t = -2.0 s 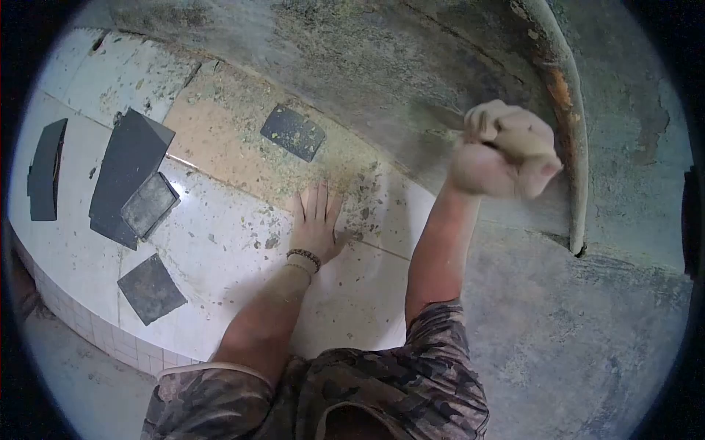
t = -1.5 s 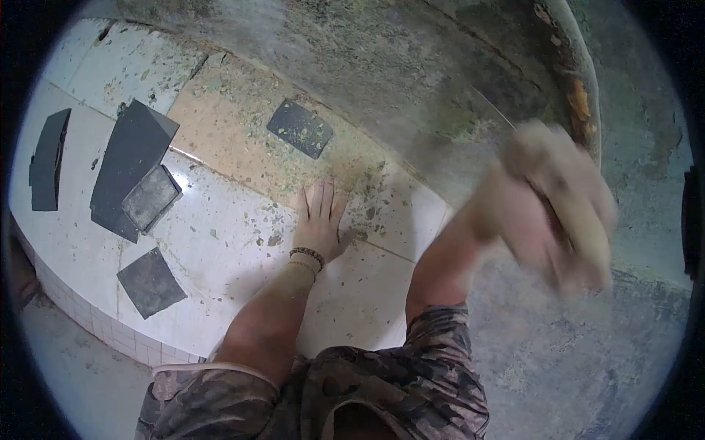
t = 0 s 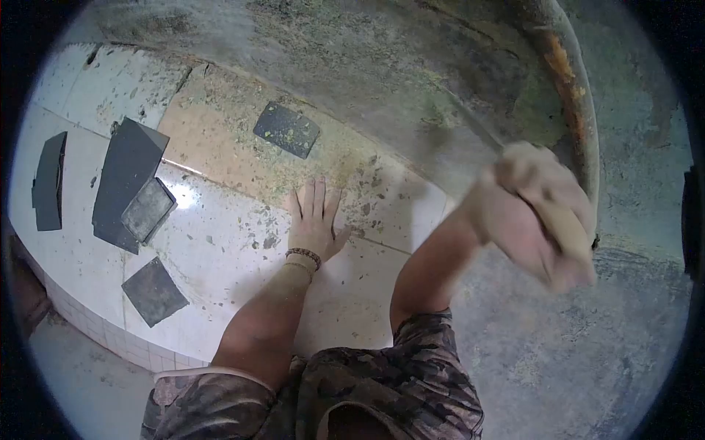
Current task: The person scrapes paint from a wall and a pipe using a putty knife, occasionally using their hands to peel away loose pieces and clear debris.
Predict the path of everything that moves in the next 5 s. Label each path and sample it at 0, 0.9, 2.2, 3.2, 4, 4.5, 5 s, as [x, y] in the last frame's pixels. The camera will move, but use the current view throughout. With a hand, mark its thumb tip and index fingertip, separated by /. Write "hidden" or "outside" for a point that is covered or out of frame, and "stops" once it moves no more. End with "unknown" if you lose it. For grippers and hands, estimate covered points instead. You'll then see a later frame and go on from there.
putty knife with wooden handle: [496, 143] [429, 137] [417, 182] [423, 175] [424, 160] [411, 156] [417, 175]
right hand: [586, 265]/[560, 195] [468, 159]/[450, 133] [413, 212]/[418, 192] [421, 202]/[425, 184] [430, 189]/[433, 171] [415, 188]/[418, 170] [417, 199]/[417, 183]

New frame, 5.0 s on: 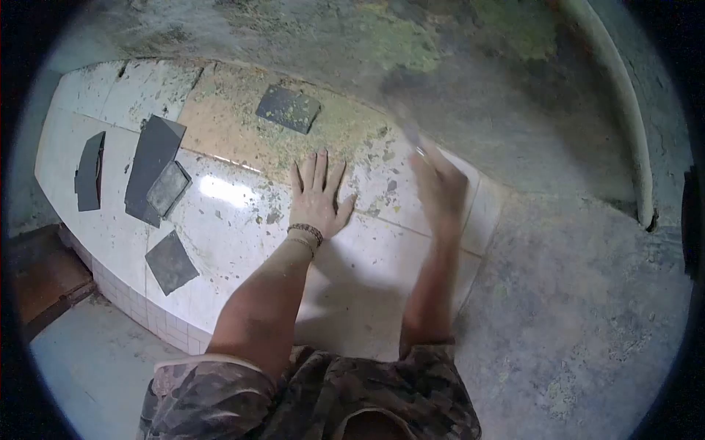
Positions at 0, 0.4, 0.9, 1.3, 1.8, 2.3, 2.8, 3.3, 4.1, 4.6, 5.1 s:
putty knife with wooden handle: [412, 132] [397, 119] [389, 127] [419, 138] [377, 114] [404, 133] [423, 127] [428, 143] [435, 113] [367, 86] [332, 86]
right hand: [414, 159]/[416, 144] [402, 147]/[408, 134] [389, 155]/[397, 135] [417, 160]/[424, 137] [382, 144]/[388, 135] [397, 153]/[404, 129] [422, 154]/[427, 137] [432, 166]/[430, 162] [435, 146]/[436, 129] [371, 117]/[378, 89] [344, 111]/[348, 104]

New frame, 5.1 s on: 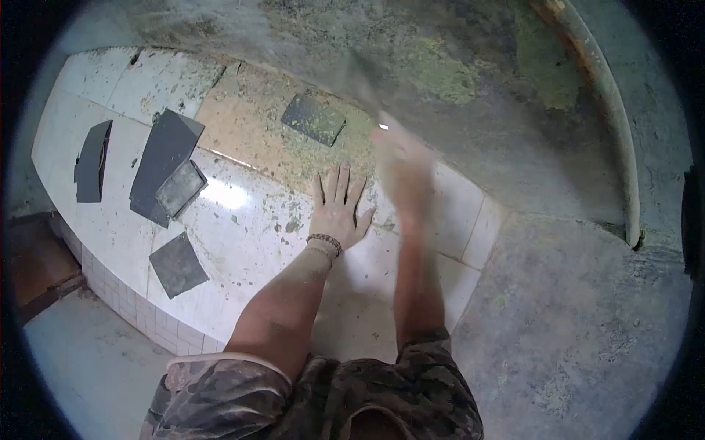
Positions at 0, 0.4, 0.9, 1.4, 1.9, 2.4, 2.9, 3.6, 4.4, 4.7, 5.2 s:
putty knife with wooden handle: [374, 108] [399, 134] [420, 185] [422, 237] [365, 124] [342, 112] [341, 111] [348, 125] [324, 106] [313, 105] [325, 127]
dark rectangular sanding block: [313, 119] [313, 119] [313, 119] [284, 156] [274, 166] stops
left hand: [371, 211]/[361, 175] [369, 211]/[359, 174] [354, 193]/[346, 164] [303, 190]/[292, 160] [327, 182]/[317, 151] [326, 182]/[317, 153] [326, 188]/[317, 155] [327, 188]/[317, 155] [325, 187]/[315, 154] [326, 188]/[317, 154] [319, 147]/[317, 124]
right hand: [386, 134]/[386, 126] [398, 166]/[398, 164] [420, 206]/[427, 193] [424, 262]/[432, 246] [373, 141]/[376, 142] [351, 122]/[360, 121] [342, 124]/[354, 125] [360, 140]/[373, 143] [335, 121]/[353, 124] [321, 122]/[332, 123] [340, 143]/[342, 139]

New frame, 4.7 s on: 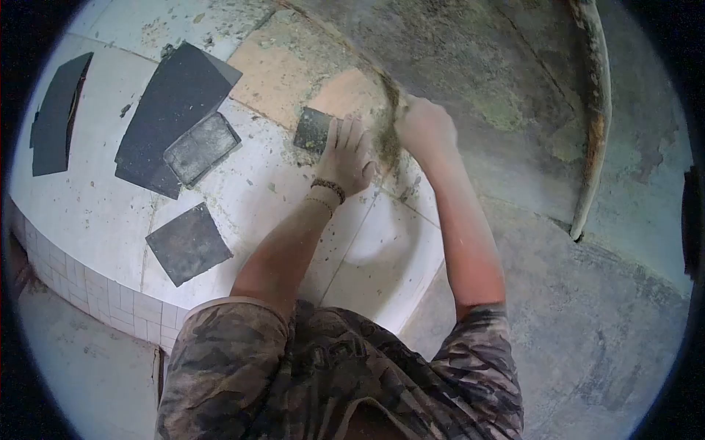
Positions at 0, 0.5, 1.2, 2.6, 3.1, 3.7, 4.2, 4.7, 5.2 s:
putty knife with wooden handle: [397, 93] [396, 114] [405, 102] [365, 61] [368, 78] [422, 259] [433, 250] [429, 232] [407, 275]
left hand: [371, 164]/[363, 130] [392, 132]/[387, 108] [424, 123]/[419, 95] [385, 85]/[391, 82] [358, 71]/[368, 73] [393, 109]/[383, 78] [417, 139]/[411, 107] [386, 200]/[391, 177] [310, 256]/[312, 230]
right hand: [408, 114]/[407, 114] [414, 135]/[406, 128] [418, 120]/[410, 120] [371, 88]/[366, 86] [365, 108]/[364, 100] [415, 282]/[420, 265] [425, 268]/[427, 256] [416, 254]/[428, 238] [395, 294]/[409, 274]

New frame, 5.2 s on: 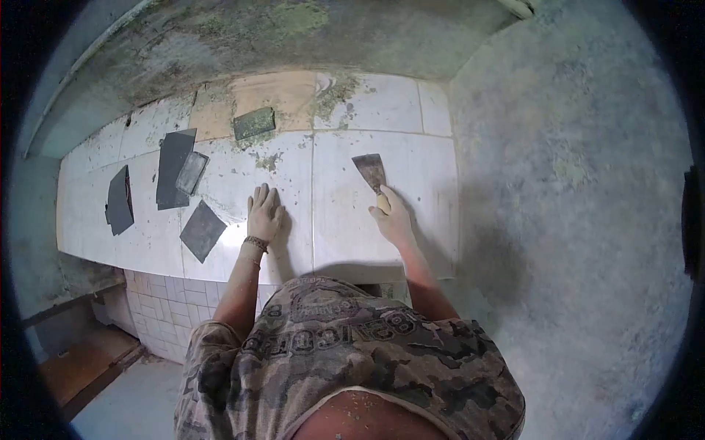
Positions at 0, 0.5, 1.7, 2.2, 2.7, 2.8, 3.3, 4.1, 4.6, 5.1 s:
putty knife with wooden handle: [376, 184] [403, 216] [317, 85] [297, 67] [310, 71] [286, 71] [305, 76] [285, 72] [241, 76] [271, 72]
left hand: [280, 207]/[272, 187] [300, 199]/[296, 178] [301, 116]/[289, 97] unknown
right hand: [372, 208]/[384, 184] [398, 238]/[400, 237] [329, 100]/[327, 94] [306, 77]/[304, 72] [313, 83]/[314, 80] [299, 81]/[300, 76] [305, 86]/[305, 82] [289, 80]/[287, 77] [254, 83]/[257, 81] [275, 80]/[276, 78]

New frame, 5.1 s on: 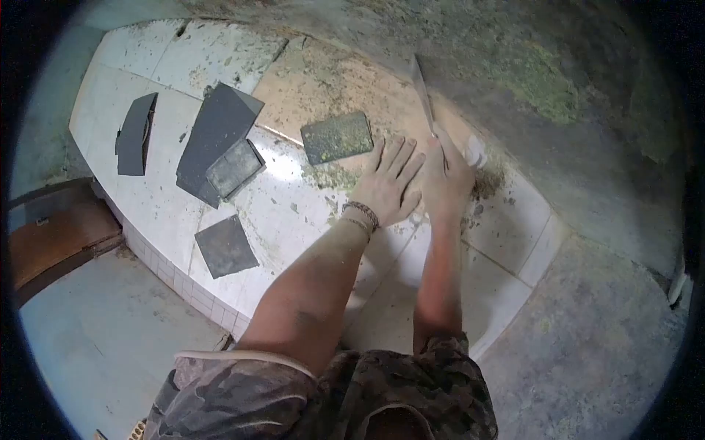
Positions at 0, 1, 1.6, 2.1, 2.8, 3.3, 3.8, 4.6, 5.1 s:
putty knife with wooden handle: [427, 112] [387, 85] [358, 79] [471, 229] [555, 190] [531, 147] [580, 166] [615, 118] [632, 127]
right hand: [427, 136]/[427, 124] [388, 106]/[386, 96] [360, 103]/[372, 94] [464, 261]/[468, 241] [556, 228]/[548, 215] [547, 193]/[543, 173] [602, 223]/[602, 198] [653, 173]/[651, 173] unknown

